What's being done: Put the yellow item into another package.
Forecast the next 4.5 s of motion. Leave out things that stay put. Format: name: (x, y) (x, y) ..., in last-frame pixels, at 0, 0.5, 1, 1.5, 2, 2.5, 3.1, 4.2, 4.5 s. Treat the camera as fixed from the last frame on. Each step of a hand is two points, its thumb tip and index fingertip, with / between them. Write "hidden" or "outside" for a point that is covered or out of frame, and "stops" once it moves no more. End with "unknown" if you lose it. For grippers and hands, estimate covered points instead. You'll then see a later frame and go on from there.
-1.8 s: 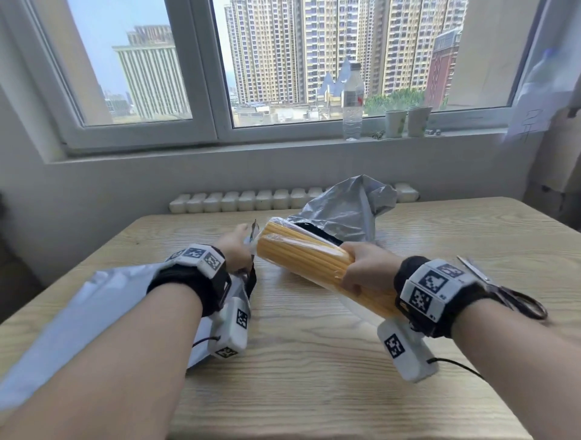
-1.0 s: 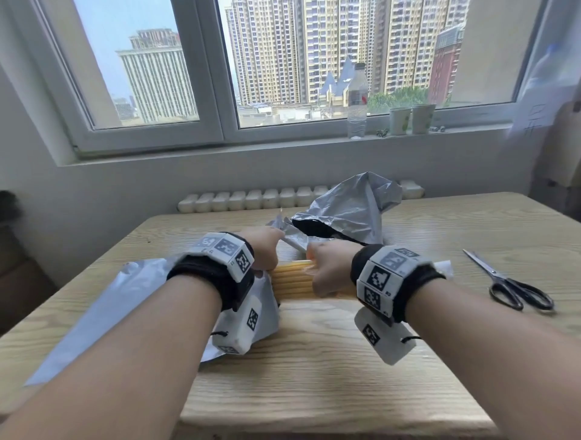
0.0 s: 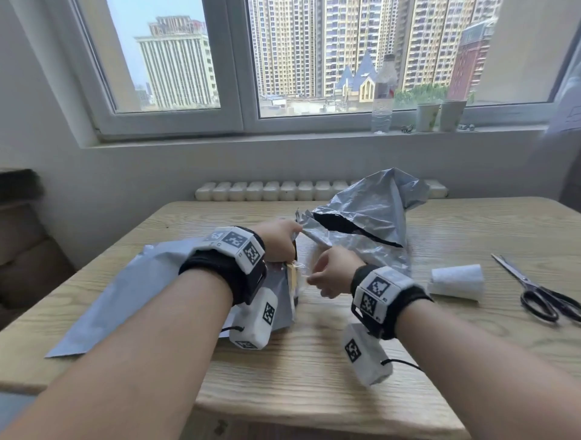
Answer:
smooth gray mailer bag: (163, 277) (165, 284) (165, 288) (164, 285) (167, 285) (167, 286) (168, 285) (177, 279) (196, 268)
thin clear adhesive backing strip: hidden hidden hidden hidden hidden (301, 304) (324, 277) (489, 196) (428, 219)
left hand: (283, 254)/(301, 234) (285, 257)/(308, 223) (303, 282)/(297, 268) (294, 300)/(296, 301) (289, 304)/(299, 301) (294, 314)/(301, 307) (287, 326)/(296, 322) (303, 251)/(299, 254) (349, 233)/(341, 241)
right hand: (307, 280)/(313, 278) (301, 280)/(293, 279) (300, 292)/(299, 306) (315, 291)/(302, 303) (297, 319)/(304, 320) (291, 313)/(299, 321) (341, 278)/(338, 280) (457, 190)/(457, 210) (421, 222)/(419, 235)

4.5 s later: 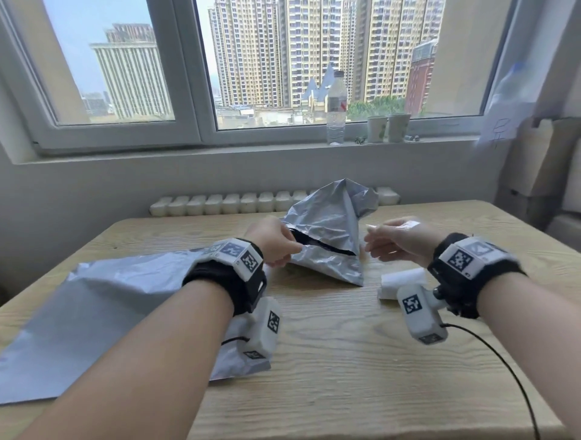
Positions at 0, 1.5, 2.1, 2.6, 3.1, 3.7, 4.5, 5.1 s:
thin clear adhesive backing strip: (372, 228) hidden (326, 217) (307, 231) (315, 237) (313, 239) (312, 257) hidden
left hand: (300, 246)/(293, 254) (290, 209)/(293, 210) (328, 226)/(332, 223) (267, 223)/(271, 218) (303, 236)/(306, 230) (302, 238)/(301, 237) (299, 264)/(297, 262) (296, 252)/(295, 239)
right hand: (367, 231)/(365, 243) (418, 231)/(413, 233) (325, 232)/(320, 216) (342, 232)/(346, 236) (330, 245)/(327, 243) (325, 247)/(322, 243) (326, 257)/(326, 266) (336, 232)/(333, 233)

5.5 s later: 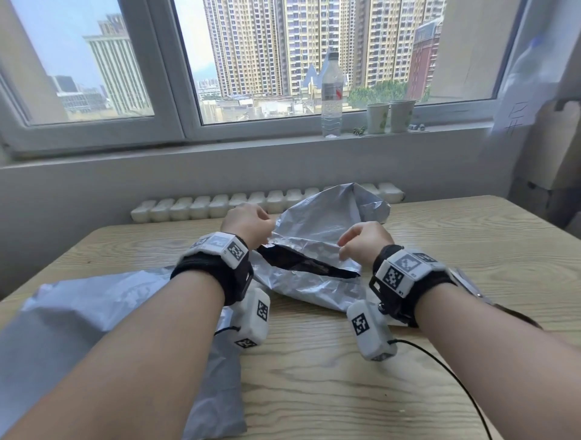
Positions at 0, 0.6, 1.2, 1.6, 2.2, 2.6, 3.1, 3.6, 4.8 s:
smooth gray mailer bag: (100, 331) (100, 331) (104, 379) (70, 321) (55, 332) (53, 337) (126, 336) stops
thin clear adhesive backing strip: hidden hidden hidden hidden hidden (190, 272) (214, 260) (240, 247) (334, 243)
left hand: (268, 226)/(276, 227) (209, 208)/(223, 208) (192, 267)/(217, 260) (230, 258)/(221, 246) (217, 253)/(213, 254) (200, 256)/(202, 264) (205, 251)/(208, 255) (231, 231)/(237, 243) (324, 265)/(324, 248)
right hand: (340, 254)/(338, 247) (374, 222)/(365, 223) (232, 308)/(241, 311) (241, 317)/(240, 314) (235, 283)/(242, 283) (178, 290)/(177, 276) (166, 292)/(172, 284) (244, 266)/(243, 257) (318, 254)/(319, 256)

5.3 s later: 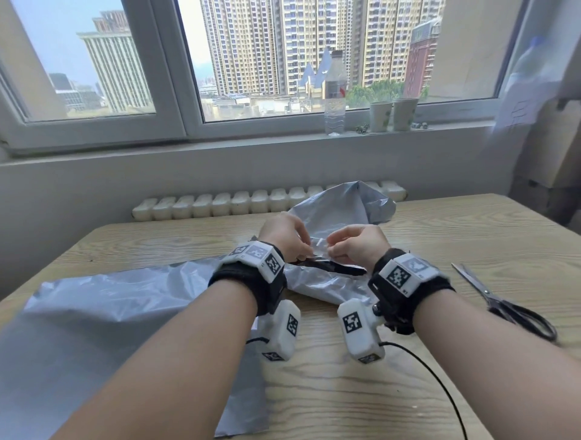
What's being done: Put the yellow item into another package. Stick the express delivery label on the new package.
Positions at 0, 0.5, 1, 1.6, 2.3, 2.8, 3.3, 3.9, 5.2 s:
smooth gray mailer bag: (136, 331) (136, 331) (136, 331) (136, 331) (136, 331) (136, 331) (83, 313) (98, 308) (167, 293)
torn crumpled gray mailer bag: (331, 227) (332, 230) (342, 244) (340, 242) (333, 249) (335, 248) (333, 264) stops
thin clear adhesive backing strip: (320, 249) (323, 270) (327, 289) hidden hidden hidden hidden hidden hidden
left hand: (312, 253)/(310, 247) (307, 271)/(319, 276) (325, 286)/(318, 278) (317, 287)/(313, 283) (312, 296)/(315, 291) (311, 300)/(313, 298) (239, 252)/(247, 261) (235, 265)/(237, 265) (148, 157)/(144, 164)
right hand: (329, 257)/(327, 247) (329, 274)/(322, 274) (325, 290)/(342, 295) (322, 296)/(325, 295) (404, 232)/(393, 234) (398, 213)/(399, 220) (311, 289)/(312, 296) (248, 312)/(253, 307) (269, 313)/(273, 300)

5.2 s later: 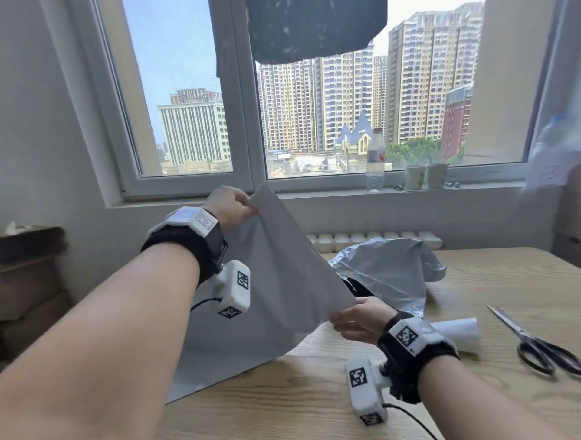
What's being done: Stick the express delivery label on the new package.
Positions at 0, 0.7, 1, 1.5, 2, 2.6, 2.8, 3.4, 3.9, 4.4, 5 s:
smooth gray mailer bag: (250, 304) (240, 274) (270, 252) (274, 257) (279, 265) (242, 207) (245, 234) (257, 308) (258, 324) (258, 326) (263, 325)
left hand: (258, 206)/(253, 210) (216, 168)/(213, 175) (190, 148)/(182, 154) (187, 160)/(177, 159) (197, 208)/(206, 193) (156, 153)/(169, 149) (169, 219)/(180, 213) (202, 330)/(194, 323) (200, 362)/(190, 371) (204, 373)/(193, 378) (222, 340)/(222, 341)
right hand: (329, 323)/(331, 314) (316, 254)/(321, 250) (327, 164)/(319, 168) (334, 156)/(339, 148) (336, 186)/(328, 175) (300, 148)/(293, 138) (301, 213)/(299, 203) (323, 328)/(328, 326) (326, 347)/(332, 348) (334, 356)/(337, 355) (318, 331)/(322, 329)

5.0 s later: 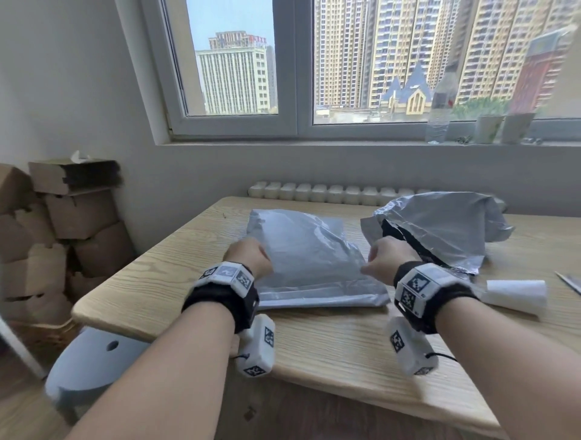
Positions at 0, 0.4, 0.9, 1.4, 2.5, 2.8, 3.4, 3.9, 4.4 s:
smooth gray mailer bag: (309, 260) (306, 261) (304, 257) (318, 259) (301, 251) stops
curled white delivery label: (516, 296) (516, 296) (516, 296) (516, 296) (516, 296) (513, 293) (413, 221) (329, 222) (319, 228)
left hand: (268, 268)/(268, 269) (302, 302)/(291, 301) (307, 284)/(304, 282) (315, 251)/(314, 253) (418, 250)/(423, 254) (436, 255)/(438, 259) (385, 206)/(382, 221) (320, 199)/(313, 204) (306, 221)/(301, 213)
right hand: (364, 272)/(368, 271) (351, 293)/(355, 299) (330, 286)/(334, 290) (365, 295)/(375, 295) (519, 282)/(530, 277) (523, 291)/(520, 273) (426, 226)/(433, 199) (356, 225)/(340, 222) (327, 243)/(323, 227)

